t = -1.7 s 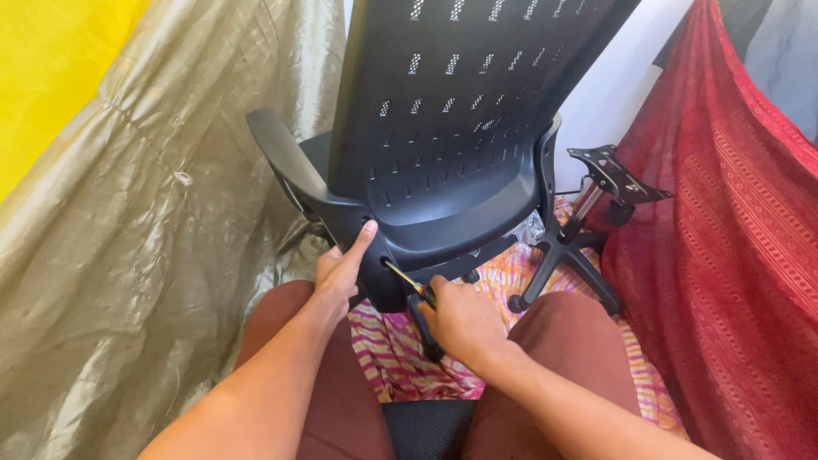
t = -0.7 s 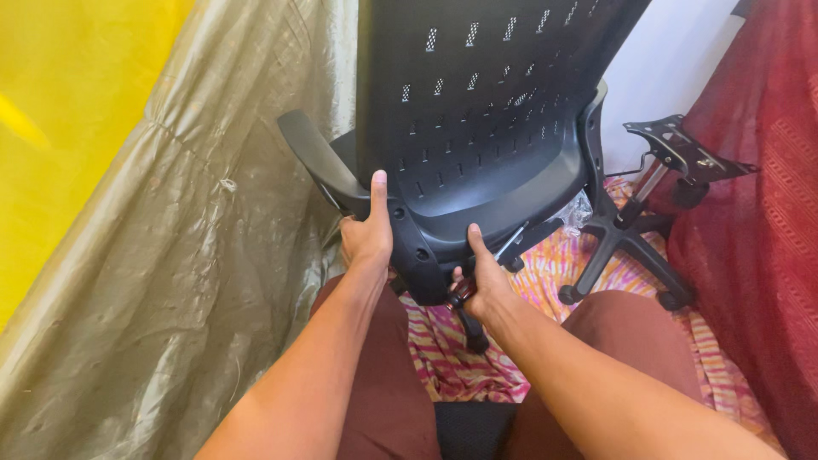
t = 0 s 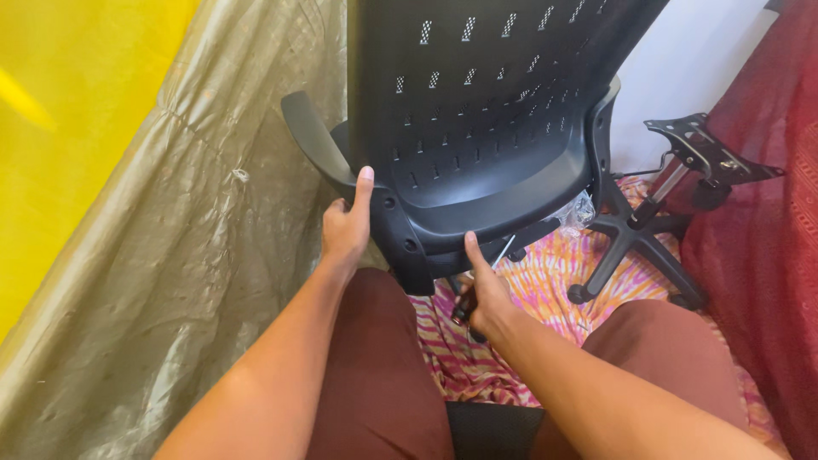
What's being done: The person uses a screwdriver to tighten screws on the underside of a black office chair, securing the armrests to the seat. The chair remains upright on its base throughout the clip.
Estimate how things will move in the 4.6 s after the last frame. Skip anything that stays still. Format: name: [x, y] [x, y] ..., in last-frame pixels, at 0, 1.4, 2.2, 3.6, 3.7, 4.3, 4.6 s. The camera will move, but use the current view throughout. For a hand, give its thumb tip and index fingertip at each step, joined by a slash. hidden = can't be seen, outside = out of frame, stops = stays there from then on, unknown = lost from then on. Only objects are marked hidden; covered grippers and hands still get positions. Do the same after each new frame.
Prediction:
black office chair: [467, 128] [447, 132] [446, 138] [448, 137] [450, 136] stops
screwdriver with black and red handle: [482, 280] [602, 234] [610, 234] [608, 222] [609, 211] [616, 218] [616, 200]
left hand: [366, 175]/[361, 206] [570, 201]/[561, 180] [585, 163]/[561, 180] [571, 179]/[570, 166] [570, 179]/[571, 165] [590, 178]/[580, 161] [589, 188]/[581, 163]
right hand: [472, 238]/[468, 269] [564, 236]/[592, 232] [614, 228]/[595, 230] [616, 202]/[601, 209] [616, 195]/[603, 209] [613, 198]/[595, 211] [604, 206]/[610, 222]

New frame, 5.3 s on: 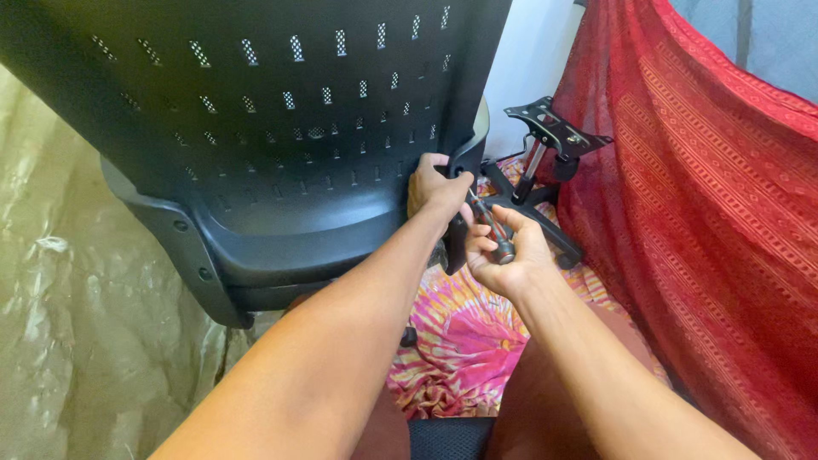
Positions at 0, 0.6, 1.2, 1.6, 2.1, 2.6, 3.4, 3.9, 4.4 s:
screwdriver with black and red handle: [483, 213] [481, 199] [476, 199] [483, 196] [472, 191] [482, 211] [487, 205] [470, 198] [484, 197]
left hand: [468, 176]/[445, 165] [464, 171]/[442, 160] [466, 172]/[438, 159] [466, 166]/[440, 157] [464, 166]/[439, 155] [460, 169]/[439, 156] [459, 157]/[445, 161] [447, 160]/[442, 154] [440, 162]/[442, 154]
right hand: [496, 204]/[481, 211] [478, 187]/[468, 196] [471, 211]/[490, 213] [493, 186]/[474, 191] [473, 203]/[481, 203] [489, 202]/[466, 207] [493, 198]/[471, 202] [468, 207]/[482, 206] [491, 188]/[467, 198]

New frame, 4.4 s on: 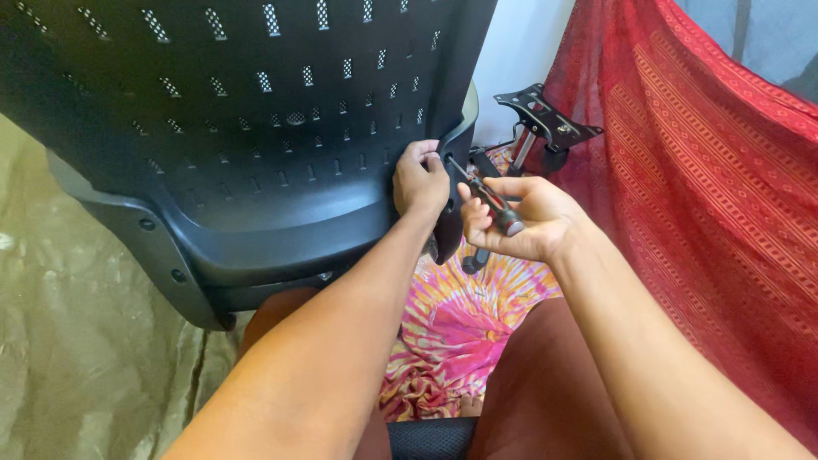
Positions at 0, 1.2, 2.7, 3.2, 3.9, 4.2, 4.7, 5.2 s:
left hand: [434, 153]/[435, 144] [445, 152]/[438, 148] [426, 146]/[432, 150] [434, 145]/[437, 143] [435, 159]/[440, 148] [434, 158]/[439, 148] [443, 158]/[444, 146] [454, 149]/[441, 147]
right hand: [487, 181]/[462, 190] [477, 181]/[472, 194] [472, 185]/[487, 204] [483, 185]/[457, 196] [465, 189]/[469, 203] [463, 208]/[479, 200] [487, 182]/[469, 197] [484, 182]/[461, 189]

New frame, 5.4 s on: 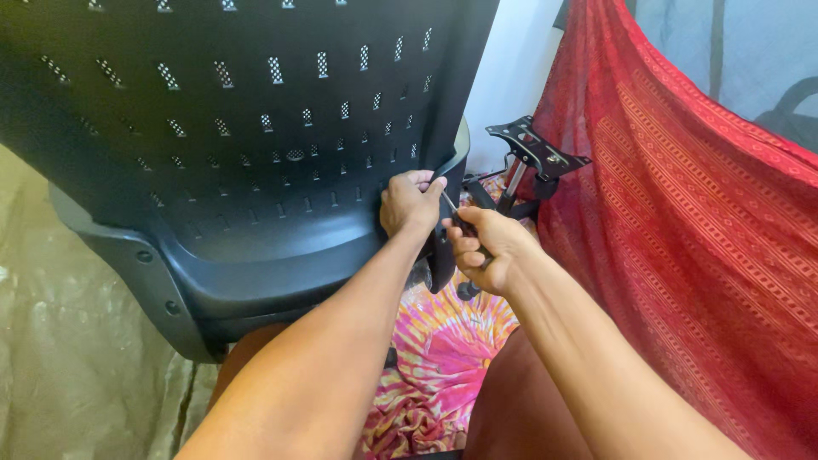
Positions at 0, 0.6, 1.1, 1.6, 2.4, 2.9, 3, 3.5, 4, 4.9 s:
right hand: [461, 208]/[449, 221] [454, 210]/[454, 241] [462, 208]/[451, 221] [460, 212]/[477, 222] [456, 202]/[450, 217] [459, 205]/[439, 227] [464, 210]/[446, 223] [452, 212]/[450, 229] [451, 224]/[447, 250] [457, 220]/[474, 224]

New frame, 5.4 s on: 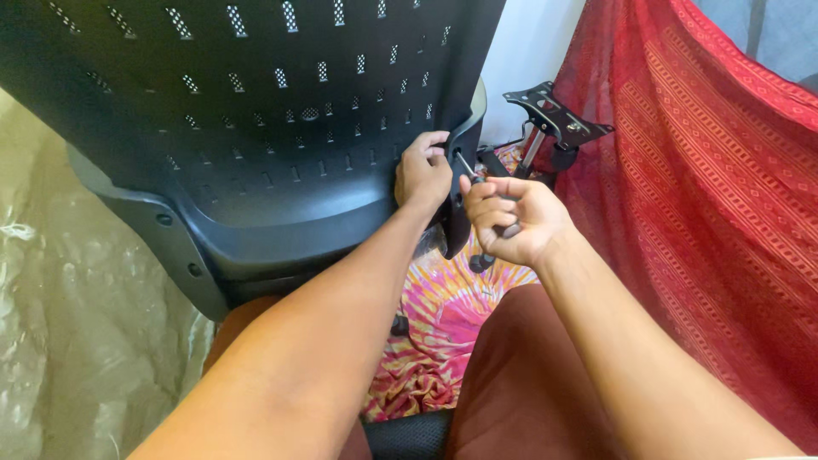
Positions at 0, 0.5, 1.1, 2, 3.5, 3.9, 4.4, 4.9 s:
screwdriver with black and red handle: [478, 181] [476, 195] [478, 185] [477, 195] [506, 206] [492, 154] [485, 165] [497, 231]
left hand: [437, 156]/[443, 136] [449, 136]/[446, 141] [465, 143]/[443, 142] [462, 140]/[447, 139] [472, 114]/[437, 153] [467, 104]/[433, 138] [448, 127]/[442, 152] [457, 169]/[431, 160]
right hand: [488, 182]/[466, 182] [480, 172]/[461, 181] [477, 170]/[468, 178] [481, 180]/[463, 199] [507, 160]/[487, 186] [476, 116]/[475, 153] [464, 126]/[469, 163] [504, 227]/[492, 227]

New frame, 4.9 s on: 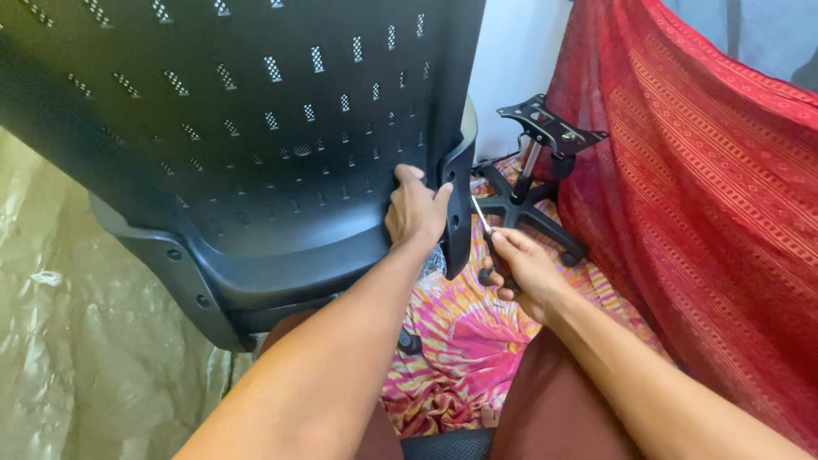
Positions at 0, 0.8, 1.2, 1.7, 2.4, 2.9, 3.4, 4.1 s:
black office chair: [305, 170] [288, 169] stops
screwdriver with black and red handle: [492, 241] [476, 249] [477, 252] [478, 249] [478, 245] [478, 242] [480, 244] [475, 235]
right hand: [499, 238]/[488, 239] [486, 246]/[466, 253] [482, 248]/[467, 254] [485, 247]/[467, 250] [486, 245]/[468, 243] [487, 239]/[467, 240] [486, 236]/[469, 242] [480, 238]/[484, 248]

